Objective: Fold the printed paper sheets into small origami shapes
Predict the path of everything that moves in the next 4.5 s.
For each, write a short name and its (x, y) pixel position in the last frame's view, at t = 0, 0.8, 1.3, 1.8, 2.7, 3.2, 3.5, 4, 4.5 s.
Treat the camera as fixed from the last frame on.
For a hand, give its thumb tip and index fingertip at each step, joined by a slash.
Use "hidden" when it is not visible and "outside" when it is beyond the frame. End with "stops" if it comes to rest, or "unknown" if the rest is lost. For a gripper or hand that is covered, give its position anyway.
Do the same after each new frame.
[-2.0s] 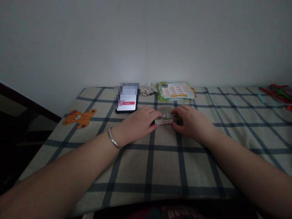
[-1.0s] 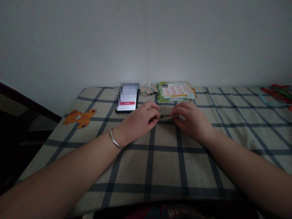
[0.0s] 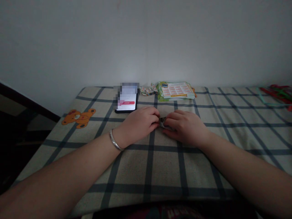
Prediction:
left hand: (158, 124)/(158, 124) (155, 122)/(157, 122) (154, 121)/(157, 122) (153, 123)/(151, 126) (148, 122)/(151, 127) (150, 123)/(150, 127) (150, 123)/(150, 127) (152, 126)/(154, 126) (153, 124)/(155, 125)
right hand: (164, 131)/(166, 127) (166, 130)/(165, 130) (165, 131)/(161, 129) (166, 131)/(163, 130) (166, 131)/(162, 130) (166, 131)/(160, 128) (168, 132)/(162, 131) (177, 130)/(173, 128) (176, 122)/(171, 122)

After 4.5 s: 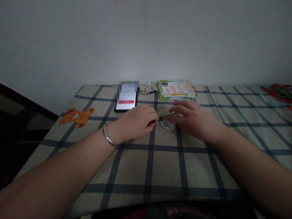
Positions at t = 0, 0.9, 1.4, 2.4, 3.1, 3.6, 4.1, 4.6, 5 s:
small folded printed paper: (167, 123) (163, 123) (162, 123) (164, 120) (164, 121) (164, 122) (164, 123) (164, 123) (161, 118)
left hand: (153, 124)/(155, 125) (156, 121)/(160, 119) (154, 121)/(160, 121) (157, 122)/(155, 119) (156, 123)/(155, 122) (160, 124)/(157, 121) (159, 123)/(163, 118) (157, 124)/(165, 116) (156, 122)/(162, 110)
right hand: (176, 121)/(171, 121) (171, 123)/(166, 120) (171, 123)/(164, 119) (172, 121)/(170, 121) (171, 121)/(170, 121) (170, 124)/(169, 121) (170, 124)/(168, 122) (173, 123)/(169, 116) (173, 118)/(172, 117)

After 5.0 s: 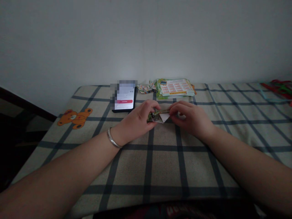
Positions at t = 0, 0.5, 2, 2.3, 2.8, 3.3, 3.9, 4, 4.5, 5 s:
small folded printed paper: (160, 117) (160, 111) (162, 121) (162, 121) (161, 121) (162, 121) (160, 121) (160, 121) (163, 122) (162, 120)
left hand: (154, 122)/(160, 109) (153, 116)/(159, 101) (158, 120)/(158, 122) (159, 120)/(158, 122) (160, 120)/(157, 122) (159, 119)/(160, 121) (159, 119)/(160, 122) (159, 119)/(159, 122) (158, 119)/(159, 122) (157, 117)/(157, 119)
right hand: (172, 117)/(170, 116) (175, 113)/(174, 114) (168, 121)/(166, 123) (167, 123)/(167, 124) (167, 121)/(167, 123) (167, 120)/(167, 122) (165, 122)/(167, 123) (166, 122)/(167, 123) (168, 122)/(168, 122) (171, 121)/(166, 118)

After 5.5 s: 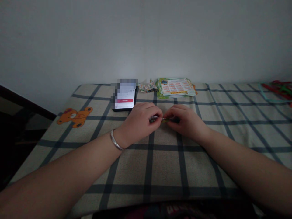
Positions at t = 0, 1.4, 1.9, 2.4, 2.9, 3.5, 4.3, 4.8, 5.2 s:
small folded printed paper: (164, 119) (163, 113) (164, 115) stops
left hand: (160, 118)/(161, 119) (158, 116)/(159, 105) (156, 116)/(158, 113) (158, 117)/(160, 111) (154, 114)/(158, 110) (156, 116)/(158, 112) (158, 117)/(159, 115) (156, 114)/(158, 112) (161, 119)/(161, 111)
right hand: (167, 121)/(166, 120) (173, 113)/(174, 114) (173, 116)/(172, 117) (172, 115)/(173, 116) (172, 113)/(175, 114) (171, 114)/(172, 115) (170, 119)/(170, 120) (170, 118)/(171, 119) (167, 117)/(167, 117)

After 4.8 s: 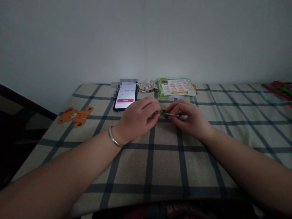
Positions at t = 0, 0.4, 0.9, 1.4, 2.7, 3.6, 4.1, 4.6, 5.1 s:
small folded printed paper: (166, 114) (166, 114) (164, 114) (164, 112) (165, 107) (164, 108) (165, 109) (164, 108) (163, 106)
left hand: (156, 114)/(159, 112) (161, 119)/(162, 111) (159, 116)/(158, 116) (158, 114)/(157, 110) (154, 110)/(153, 112) (153, 109)/(152, 111) (153, 110)/(153, 112) (155, 109)/(152, 111) (156, 110)/(157, 102)
right hand: (171, 118)/(172, 119) (167, 117)/(168, 117) (170, 117)/(165, 117) (169, 116)/(168, 117) (178, 110)/(178, 106) (175, 110)/(173, 109) stops

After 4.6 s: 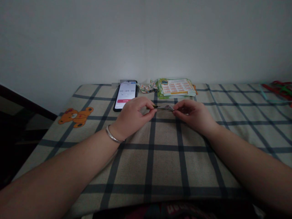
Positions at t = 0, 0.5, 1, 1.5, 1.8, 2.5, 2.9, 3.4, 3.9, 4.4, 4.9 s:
small folded printed paper: (164, 108) (163, 107) (164, 116) (164, 115) (164, 118) (161, 119) (163, 119) (166, 118) (168, 121) (166, 118) (166, 119)
left hand: (155, 110)/(152, 111) (156, 110)/(157, 103) (162, 118)/(162, 118) (159, 117)/(156, 117) (159, 117)/(158, 118) (161, 116)/(162, 117) (162, 119)/(166, 122) (164, 121)/(167, 123) (166, 122)/(165, 122) (165, 118)/(163, 118) (164, 118)/(163, 119)
right hand: (174, 112)/(174, 111) (175, 111)/(174, 111) (169, 119)/(167, 118) (172, 118)/(172, 118) (170, 120)/(169, 120) (167, 118)/(167, 119) (167, 120)/(170, 119) (168, 118)/(171, 117) (168, 116)/(170, 117) (169, 119)/(168, 119) (168, 119)/(168, 119)

